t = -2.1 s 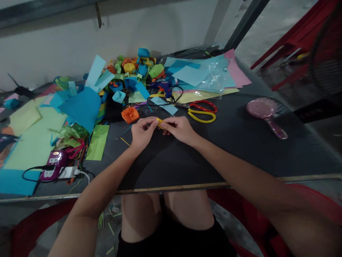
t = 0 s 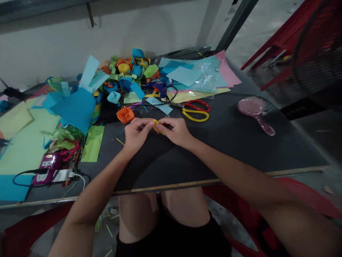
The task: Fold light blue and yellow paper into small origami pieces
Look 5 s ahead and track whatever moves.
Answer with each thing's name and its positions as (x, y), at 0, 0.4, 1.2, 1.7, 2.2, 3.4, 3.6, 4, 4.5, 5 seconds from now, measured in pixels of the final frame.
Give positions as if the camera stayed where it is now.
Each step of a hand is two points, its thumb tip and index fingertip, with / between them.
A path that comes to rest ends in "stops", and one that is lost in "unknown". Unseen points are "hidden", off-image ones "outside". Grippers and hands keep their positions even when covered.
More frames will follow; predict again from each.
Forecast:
folded yellow paper strip: (156, 125) (158, 132) (158, 139) (156, 141) (154, 125) (154, 128) (158, 131) (157, 131) (157, 132) (155, 121)
left hand: (154, 123)/(156, 123) (156, 128)/(160, 122) (157, 133)/(161, 128) (160, 133)/(163, 135) (154, 118)/(156, 118) (154, 117)/(156, 121) (158, 119)/(158, 122) (156, 119)/(158, 124) (161, 125)/(161, 128) (154, 125)/(155, 129)
right hand: (154, 126)/(156, 130) (155, 130)/(154, 133) (160, 129)/(154, 117) (157, 131)/(155, 129) (154, 126)/(152, 115) (158, 126)/(152, 125) (161, 122)/(157, 124) (158, 123)/(157, 124) (159, 120)/(156, 123) (159, 122)/(154, 124)

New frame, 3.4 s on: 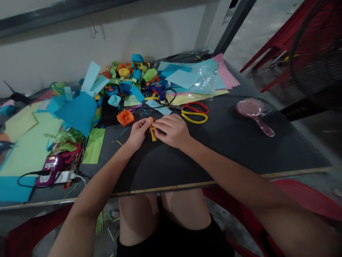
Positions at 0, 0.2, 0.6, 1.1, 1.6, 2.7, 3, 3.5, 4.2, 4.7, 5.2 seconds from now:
folded yellow paper strip: (153, 131) (157, 133) (156, 133) (156, 134) (154, 123) (151, 123) (151, 125) (155, 123) (154, 125) stops
left hand: (153, 120)/(155, 123) (156, 122)/(157, 125) (155, 121)/(157, 126) (160, 127)/(160, 130) (153, 127)/(154, 131) (151, 126)/(153, 123) (154, 127)/(157, 122) (153, 127)/(155, 125) (154, 129)/(155, 128) (153, 129)/(155, 130) (152, 129)/(154, 135)
right hand: (157, 128)/(151, 127) (160, 124)/(156, 126) (156, 125)/(156, 127) (158, 122)/(155, 125) (157, 124)/(153, 126) (155, 124)/(156, 125) (158, 122)/(157, 123) (157, 124)/(154, 126) (157, 125)/(154, 126) (156, 125)/(156, 124) (156, 127)/(155, 129)

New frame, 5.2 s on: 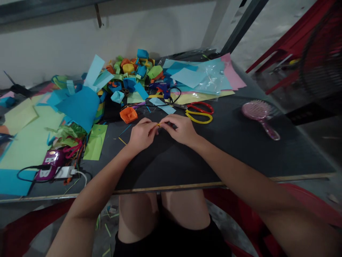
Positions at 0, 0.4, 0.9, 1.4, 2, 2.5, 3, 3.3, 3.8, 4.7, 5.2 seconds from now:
folded yellow paper strip: (159, 125) (155, 127) (156, 126) (158, 124) (155, 125) (158, 125) (154, 119) (155, 119) (158, 124) (157, 131) (158, 132)
left hand: (156, 127)/(157, 133) (158, 127)/(160, 133) (158, 127)/(158, 130) (159, 127)/(157, 134) (158, 127)/(159, 133) (159, 128)/(159, 130) (158, 121)/(157, 130) (156, 119)/(157, 125) (159, 121)/(159, 117) (158, 122)/(159, 121) (159, 122)/(159, 121)
right hand: (160, 125)/(159, 127) (161, 123)/(161, 126) (159, 125)/(158, 126) (161, 124)/(156, 125) (161, 123)/(159, 126) (162, 123)/(159, 126) (163, 124)/(151, 120) (161, 122)/(153, 117) (160, 119)/(160, 122) (159, 123)/(161, 125) (159, 122)/(161, 125)

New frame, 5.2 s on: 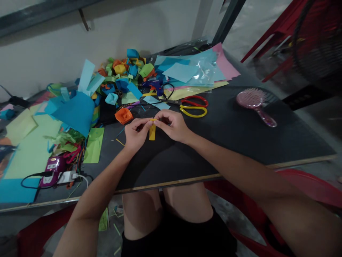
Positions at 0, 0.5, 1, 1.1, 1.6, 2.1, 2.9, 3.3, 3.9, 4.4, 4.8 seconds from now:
folded yellow paper strip: (152, 131) (152, 132) (153, 126) (154, 126) (152, 120) (156, 124) (161, 117) stops
left hand: (152, 121)/(153, 120) (152, 122)/(153, 120) (151, 119)/(150, 117) (151, 118)/(149, 117) (155, 123)/(154, 117) (147, 119)/(151, 116) (152, 123)/(156, 126) (152, 122)/(155, 126) (153, 121)/(157, 131) (154, 123)/(155, 131) (153, 124)/(153, 131)
right hand: (152, 121)/(155, 124) (152, 122)/(154, 124) (150, 126)/(153, 120) (151, 123)/(153, 120) (155, 122)/(148, 120) (151, 134)/(144, 118) (155, 123)/(155, 122) (154, 121)/(154, 121) (153, 122)/(156, 122) stops

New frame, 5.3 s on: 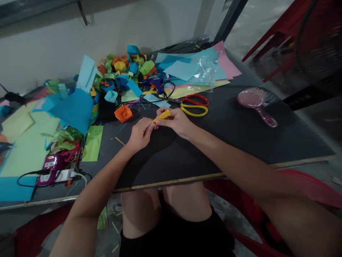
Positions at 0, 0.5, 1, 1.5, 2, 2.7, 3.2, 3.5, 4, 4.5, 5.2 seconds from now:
folded yellow paper strip: (161, 116) (161, 117) (161, 115) (159, 115) (159, 117) (152, 128) (154, 131) (153, 131) (152, 129) (151, 129) (152, 125)
left hand: (156, 124)/(156, 131) (154, 124)/(155, 132) (155, 122)/(156, 127) (154, 120)/(154, 115) (152, 120)/(153, 117) (154, 124)/(156, 120) (156, 125)/(160, 123) (156, 127)/(159, 123) (156, 126)/(156, 122) (155, 124)/(153, 121) (154, 121)/(155, 118)
right hand: (155, 124)/(160, 122) (155, 124)/(157, 122) (153, 120)/(158, 121) (154, 119)/(156, 120) (159, 121)/(156, 123) (155, 128)/(155, 122) (156, 130)/(157, 124) (156, 131)/(157, 125) (154, 129)/(156, 124) (153, 127)/(153, 124) (154, 123)/(155, 122)

